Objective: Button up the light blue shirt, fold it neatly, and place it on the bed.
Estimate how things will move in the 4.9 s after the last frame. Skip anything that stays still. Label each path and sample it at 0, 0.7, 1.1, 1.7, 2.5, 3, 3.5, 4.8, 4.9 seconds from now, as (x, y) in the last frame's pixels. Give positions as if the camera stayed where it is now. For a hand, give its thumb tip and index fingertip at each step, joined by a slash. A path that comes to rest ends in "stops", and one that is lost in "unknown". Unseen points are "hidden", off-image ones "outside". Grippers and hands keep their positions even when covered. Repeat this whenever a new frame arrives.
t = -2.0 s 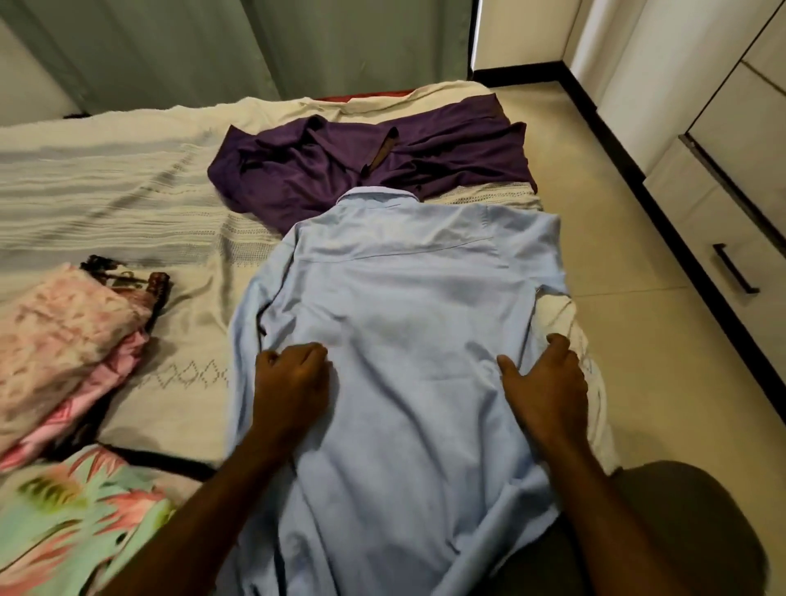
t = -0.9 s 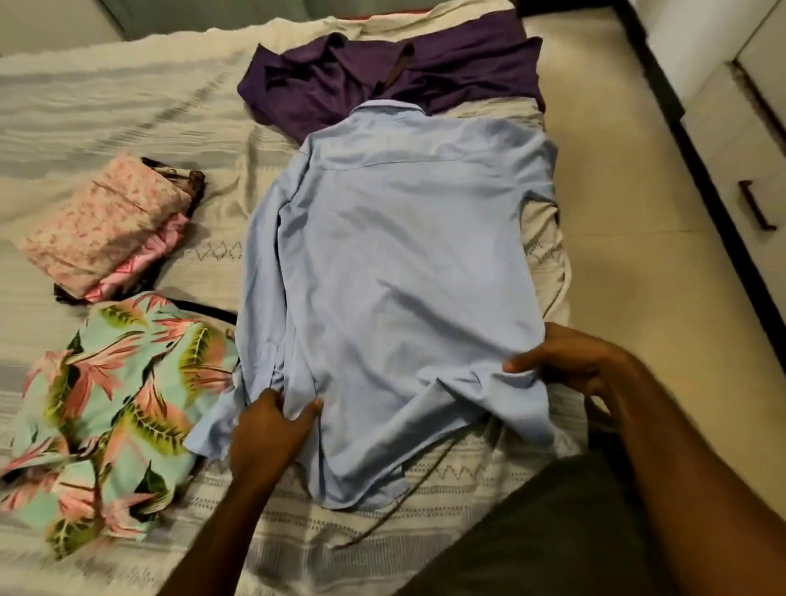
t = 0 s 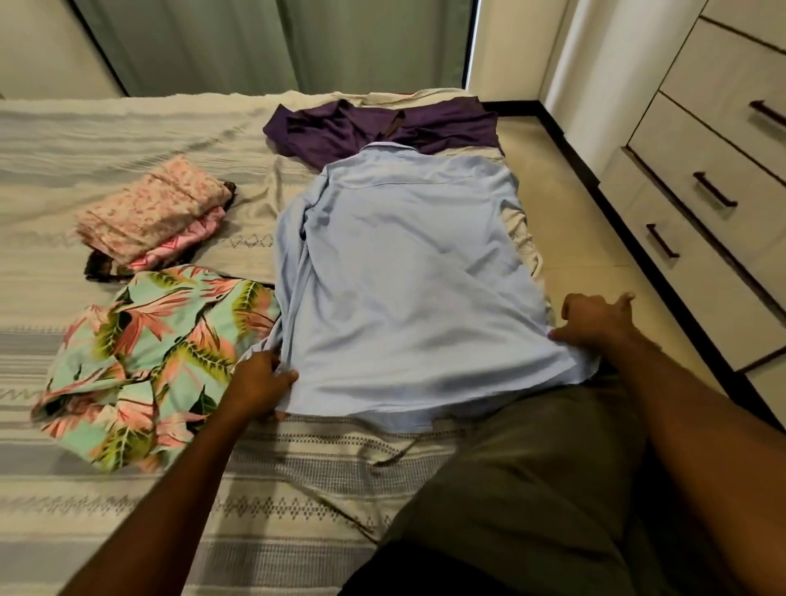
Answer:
light blue shirt: (405, 283) (398, 268) (407, 244) (397, 240) (398, 240) (369, 242) (422, 238) (442, 263) (450, 265)
left hand: (294, 373)/(282, 368) (293, 255)/(267, 252) (253, 196)/(268, 214) (170, 180)/(176, 172) (127, 175)/(116, 170) (320, 237)/(283, 234) (358, 241)/(345, 236) (384, 368)/(389, 322) (407, 401)/(407, 352)
right hand: (549, 331)/(570, 317) (381, 253)/(382, 241) (258, 281)/(276, 278) (271, 228)/(278, 229) (276, 265)/(272, 249) (314, 111)/(306, 106) (455, 69)/(462, 85) (398, 304)/(406, 271) (413, 308)/(412, 273)

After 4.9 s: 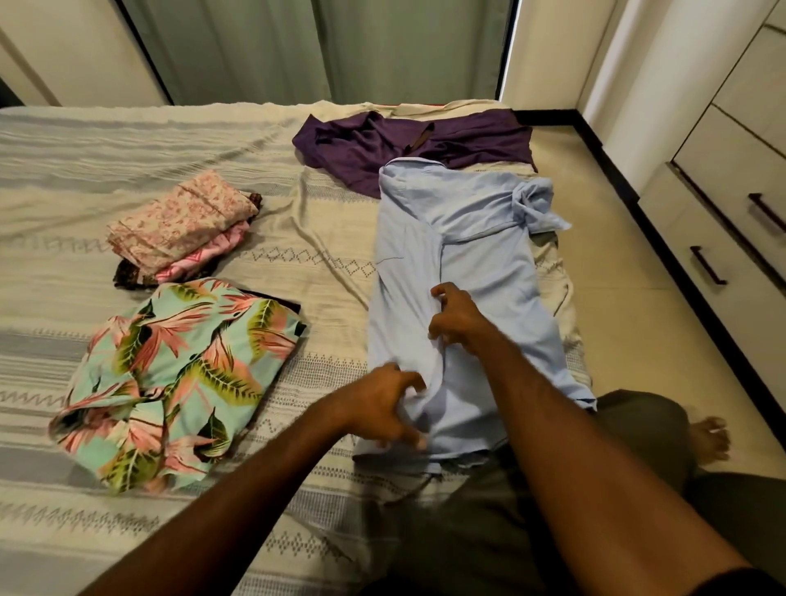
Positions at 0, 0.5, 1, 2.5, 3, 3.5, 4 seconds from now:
light blue shirt: (473, 295) (465, 305) (461, 257) (467, 254) (474, 257) (463, 275) (457, 279)
left hand: (419, 442)/(422, 386) (418, 273)/(416, 267) (428, 239)/(416, 197) (429, 249)/(419, 199) (432, 249)/(420, 200) (423, 223)/(420, 201) (411, 317)/(391, 336)
right hand: (432, 336)/(433, 297) (515, 295)/(496, 286) (559, 180)/(552, 191) (592, 206)/(601, 207) (636, 219)/(649, 208) (412, 354)/(409, 333) (410, 334)/(409, 326)

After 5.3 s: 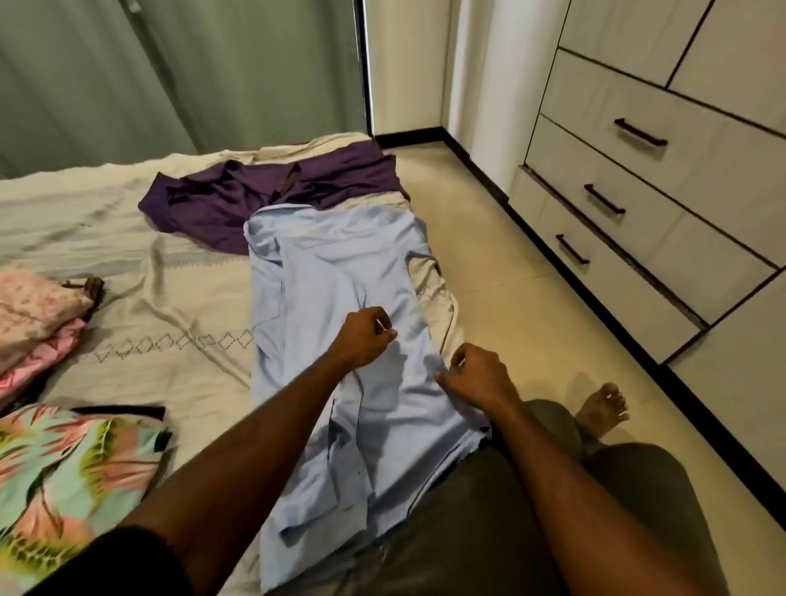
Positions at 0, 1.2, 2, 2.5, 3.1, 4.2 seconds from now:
light blue shirt: (344, 356) (311, 328) (292, 354) (293, 371) (302, 327) (307, 334)
left hand: (395, 334)/(387, 333) (290, 227)/(291, 231) (303, 398)/(288, 441) (265, 398)/(243, 413) (278, 282)/(276, 278) (289, 318)/(283, 341)
right hand: (433, 372)/(454, 369) (311, 384)/(300, 332) (326, 450)/(318, 415) (306, 426)/(311, 417) (399, 283)/(394, 277) (339, 334)/(361, 329)

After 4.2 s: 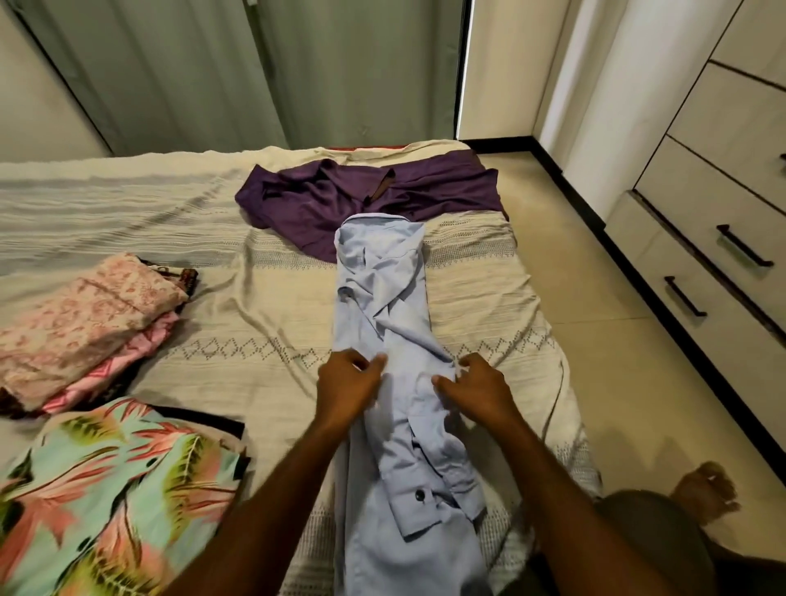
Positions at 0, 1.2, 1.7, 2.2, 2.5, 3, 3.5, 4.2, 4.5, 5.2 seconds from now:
light blue shirt: (399, 375) (388, 432) (393, 446) (392, 435) (391, 415) (387, 347) (392, 388) (395, 409) (403, 511) (400, 400)
left hand: (384, 356)/(374, 380) (378, 533)/(360, 525) (369, 575)/(333, 578) (328, 551)/(388, 526) (354, 527)/(382, 501) (358, 417)/(357, 426) (364, 482)/(327, 451) (362, 511)/(349, 520) (343, 526)/(350, 536) (376, 337)/(355, 351)
right hand: (435, 381)/(456, 376) (420, 524)/(408, 486) (442, 541)/(433, 504) (481, 552)/(411, 517) (444, 517)/(412, 510) (420, 403)/(427, 414) (431, 470)/(455, 431) (445, 498)/(437, 486) (457, 532)/(455, 532) (441, 340)/(456, 360)

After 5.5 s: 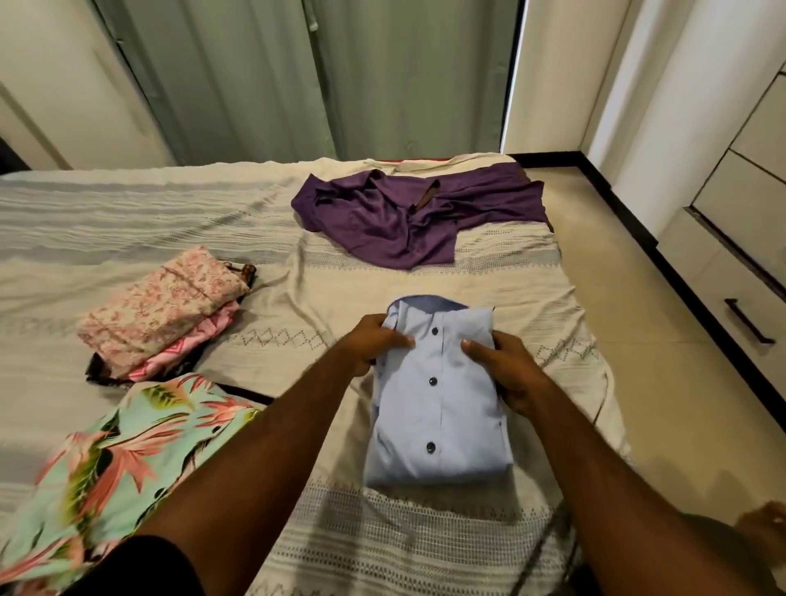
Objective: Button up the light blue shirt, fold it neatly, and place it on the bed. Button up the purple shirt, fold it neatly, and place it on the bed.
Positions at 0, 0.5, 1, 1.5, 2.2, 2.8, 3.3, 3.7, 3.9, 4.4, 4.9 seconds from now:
light blue shirt: (437, 393) (328, 305) (246, 271) (201, 445) (179, 473) (158, 449) stops
purple shirt: (415, 211) (415, 211) (415, 211) (415, 211) (415, 211) (415, 211) (414, 200) (435, 243) (447, 297) (439, 396) (499, 372)
left hand: (412, 347)/(405, 336) (223, 308)/(224, 290) (93, 306)/(96, 286) (11, 568)/(30, 559) (110, 479)/(115, 469) (391, 292)/(392, 291) (405, 278)/(406, 268) (436, 377)/(448, 375) (421, 469)/(431, 471) (366, 383)/(334, 359) (457, 326)/(480, 337)
right hand: (462, 346)/(462, 340) (265, 298)/(284, 312) (177, 283)/(169, 273) (183, 560)/(130, 573) (238, 464)/(197, 455) (467, 283)/(445, 276) (485, 291)/(466, 286) (485, 312)/(474, 304) (458, 386)/(461, 367) (473, 532)/(480, 509) (466, 355)/(484, 321)

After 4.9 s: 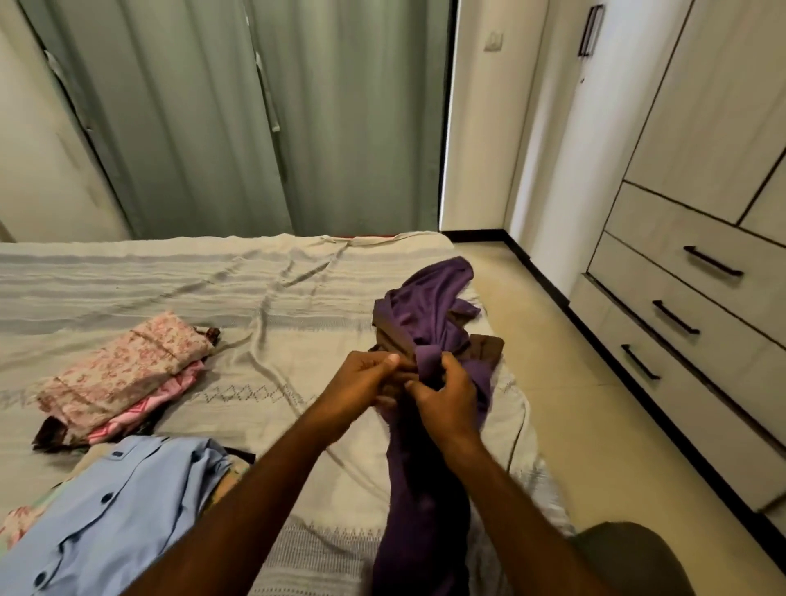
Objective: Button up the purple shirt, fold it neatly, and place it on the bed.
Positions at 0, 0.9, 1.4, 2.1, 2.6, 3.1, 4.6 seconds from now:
purple shirt: (432, 393) (510, 207) (493, 228) (437, 264) (405, 379) (390, 412) (437, 414)
left hand: (398, 358)/(416, 366) (446, 41)/(444, 47) (396, 45)/(391, 33) (221, 93)/(183, 114) (425, 397)/(426, 374) (408, 489)/(416, 500) (453, 483)/(456, 463)
right hand: (406, 381)/(419, 356) outside outside outside/(706, 88) (436, 408)/(444, 404) (421, 491)/(432, 462) (471, 481)/(475, 469)

